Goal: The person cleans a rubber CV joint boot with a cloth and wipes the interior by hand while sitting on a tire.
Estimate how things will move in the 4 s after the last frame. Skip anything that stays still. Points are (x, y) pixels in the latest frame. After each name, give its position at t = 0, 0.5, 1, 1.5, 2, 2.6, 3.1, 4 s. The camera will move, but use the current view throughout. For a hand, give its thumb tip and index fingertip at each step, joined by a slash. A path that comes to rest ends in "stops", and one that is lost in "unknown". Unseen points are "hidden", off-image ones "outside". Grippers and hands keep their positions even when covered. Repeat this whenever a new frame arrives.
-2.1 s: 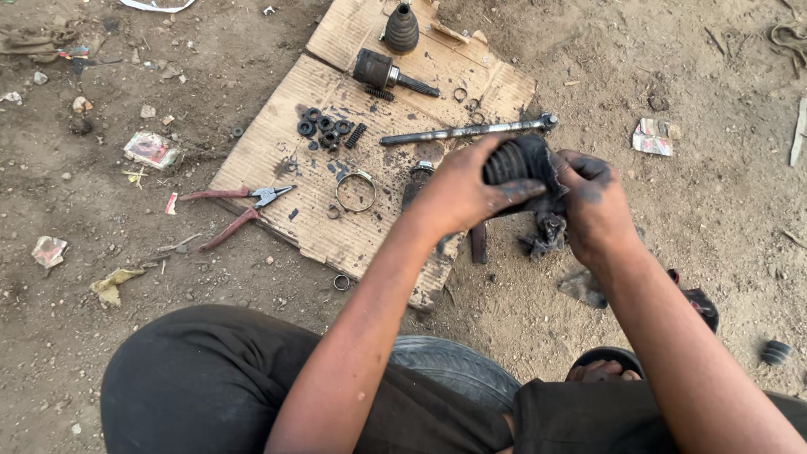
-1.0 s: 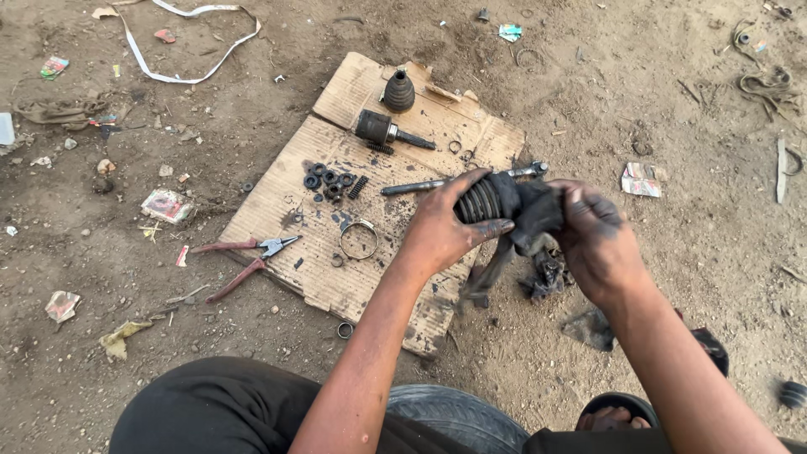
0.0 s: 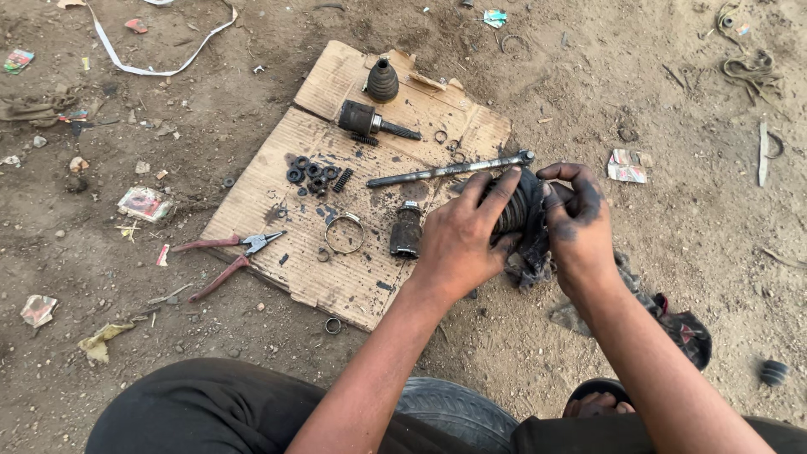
black ribbed rubber CV boot: (518, 203) (511, 200) (503, 204) (520, 210) (529, 217) (523, 205) (486, 195) (482, 201)
dark greasy wiping cloth: (536, 240) (531, 235) (529, 246) (543, 238) (553, 239) (547, 239) (520, 227) (516, 234)
left hand: (514, 245)/(516, 170) (505, 242)/(510, 167) (511, 244)/(504, 174) (510, 251)/(526, 183) (525, 253)/(541, 184) (509, 256)/(525, 169) (513, 228)/(475, 172) (490, 251)/(478, 160)
right hand: (542, 190)/(544, 171) (541, 203)/(544, 156) (535, 211)/(540, 138) (557, 196)/(555, 155) (560, 192)/(563, 149) (556, 190)/(568, 141) (529, 201)/(537, 180) (535, 215)/(520, 189)

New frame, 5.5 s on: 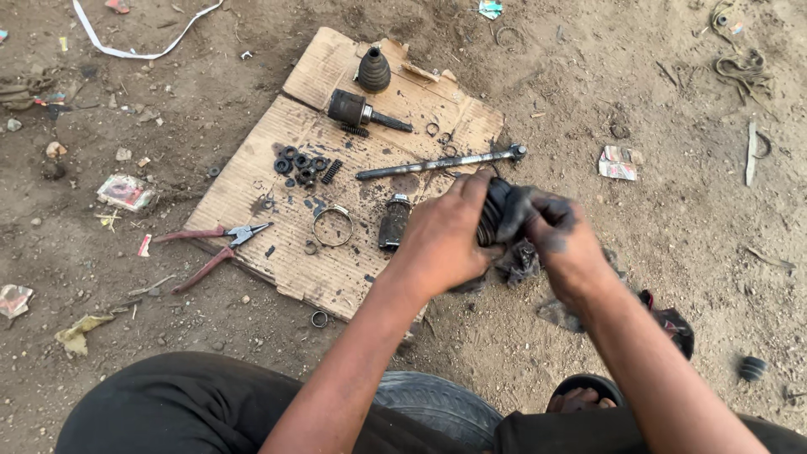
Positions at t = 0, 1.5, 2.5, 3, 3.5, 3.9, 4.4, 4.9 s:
black ribbed rubber CV boot: (496, 211) (509, 222) (510, 225) (478, 196) (500, 222) (470, 196) (493, 212) (482, 221)
dark greasy wiping cloth: (520, 214) (537, 228) (522, 240) (563, 218) (507, 252) (520, 246) (543, 221) (494, 238)
left hand: (488, 256)/(479, 170) (495, 264)/(494, 181) (488, 252)/(507, 150) (492, 242)/(443, 115) (465, 242)/(526, 166) (455, 235)/(458, 124) (467, 246)/(497, 147) (491, 252)/(479, 145)
right hand: (510, 205)/(505, 225) (554, 213)/(539, 200) (529, 207)/(515, 211) (592, 182)/(605, 185) (528, 212)/(524, 190) (526, 243)/(505, 229) (543, 194)/(553, 189) (512, 243)/(491, 204)

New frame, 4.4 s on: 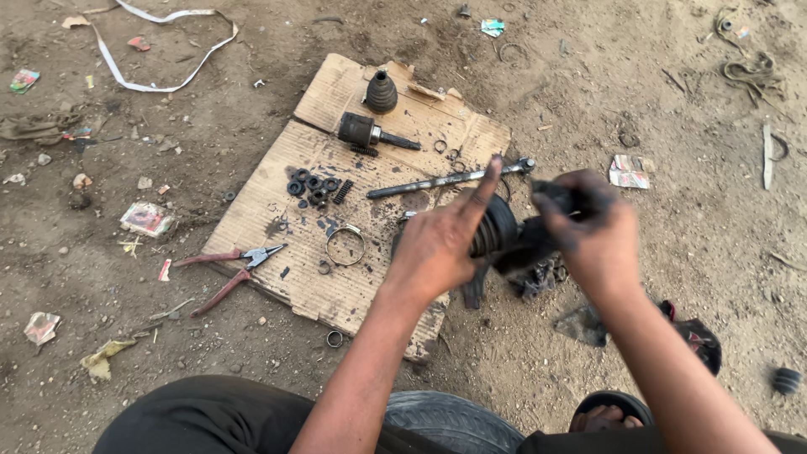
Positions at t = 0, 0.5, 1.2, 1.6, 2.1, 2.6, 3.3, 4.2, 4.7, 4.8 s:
black ribbed rubber CV boot: (493, 224) (482, 234) (490, 220) (496, 227) (499, 228) (514, 231) (499, 225) (496, 218) (487, 225) (487, 224)
dark greasy wiping cloth: (542, 232) (495, 250) (514, 232) (514, 248) (518, 250) (525, 256) (512, 261) (510, 254) (503, 234) (503, 235)
left hand: (469, 258)/(493, 161) (492, 264)/(475, 160) (502, 254)/(484, 152) (490, 266)/(491, 157) (494, 274)/(485, 154) (500, 280)/(490, 203) (483, 261)/(477, 189) (474, 256)/(476, 178) (470, 263)/(466, 188) (483, 257)/(464, 192)
right hand: (541, 205)/(550, 201) (513, 255)/(490, 217) (525, 229)/(511, 204) (506, 228)/(517, 225) (514, 225)/(515, 240) (526, 224)/(525, 238) (524, 207)/(503, 217) (537, 198)/(540, 198) (506, 234)/(500, 208) (510, 233)/(498, 205)

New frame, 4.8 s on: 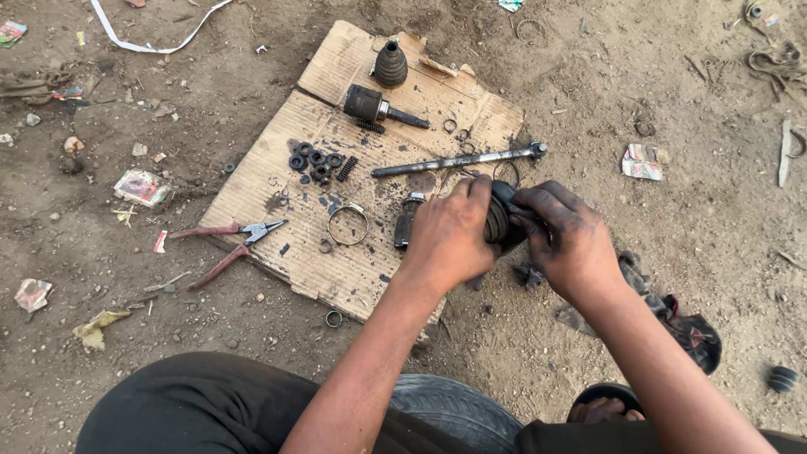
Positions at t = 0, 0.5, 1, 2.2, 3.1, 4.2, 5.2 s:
black ribbed rubber CV boot: (501, 214) (511, 199) (509, 203) (495, 190) (502, 205) (505, 220) (528, 232)
dark greasy wiping cloth: (518, 227) (537, 236) (520, 241) (544, 230) (522, 203) (505, 270) (547, 252)
left hand: (494, 249)/(478, 180) (507, 243)/(483, 155) (500, 241)/(486, 158) (533, 232)/(468, 163) (521, 251)/(486, 183) (528, 256)/(500, 212) (532, 273)/(505, 216)
right hand: (526, 226)/(515, 196) (553, 211)/(552, 198) (535, 218)/(533, 195) (576, 194)/(594, 166) (522, 214)/(519, 212) (531, 230)/(518, 223) (529, 206)/(517, 221)

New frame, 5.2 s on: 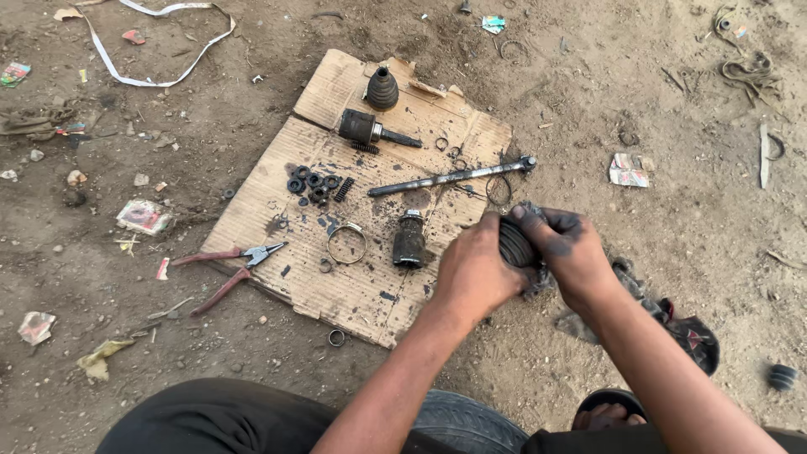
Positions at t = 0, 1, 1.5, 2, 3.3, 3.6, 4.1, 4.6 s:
black ribbed rubber CV boot: (517, 240) (508, 220) (489, 204) (496, 224) (514, 234) (510, 231) stops
dark greasy wiping cloth: (536, 259) (544, 214) (546, 207) (516, 228) (524, 253) (520, 248) (516, 261) (516, 245)
left hand: (522, 280)/(494, 225) (504, 265)/(483, 184) (517, 233)/(442, 189) (483, 189)/(488, 217) (493, 193)/(517, 231) (484, 195)/(511, 233) (477, 182)/(500, 232) (477, 193)/(499, 226)
right hand: (516, 215)/(506, 230) (568, 194)/(532, 204) (581, 226)/(550, 183) (529, 233)/(534, 197) (530, 220)/(515, 219) (528, 229)/(517, 226) (522, 217)/(511, 217) (523, 225)/(510, 219)

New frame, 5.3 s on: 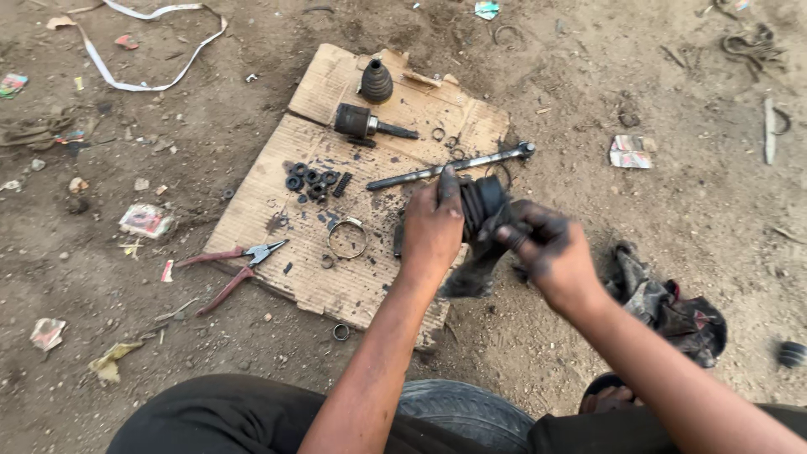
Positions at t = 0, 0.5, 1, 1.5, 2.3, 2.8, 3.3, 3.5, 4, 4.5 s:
black ribbed rubber CV boot: (480, 208) (513, 226) (475, 220) (485, 196) (498, 203) (491, 209) (499, 204) (482, 200) (500, 207) (486, 203)
dark greasy wiping cloth: (483, 256) (524, 230) (488, 270) (560, 196) (536, 212) (510, 242) (539, 228) (515, 225) (536, 228) (525, 198)
left hand: (449, 173)/(456, 220) (488, 186)/(504, 219) (452, 182)/(470, 219) (467, 180)/(480, 197) (501, 209)/(497, 199) (503, 203)/(512, 216) (523, 214)/(513, 177) (493, 189)/(489, 186) (517, 205)/(507, 193) (496, 195)/(491, 188)
right hand: (497, 233)/(491, 227) (532, 194)/(517, 203) (490, 257)/(481, 227) (635, 157)/(608, 160) (540, 238)/(534, 204) (532, 223)/(524, 209) (539, 208)/(531, 205) (528, 222)/(520, 211) (547, 193)/(526, 196) (527, 202)/(512, 200)

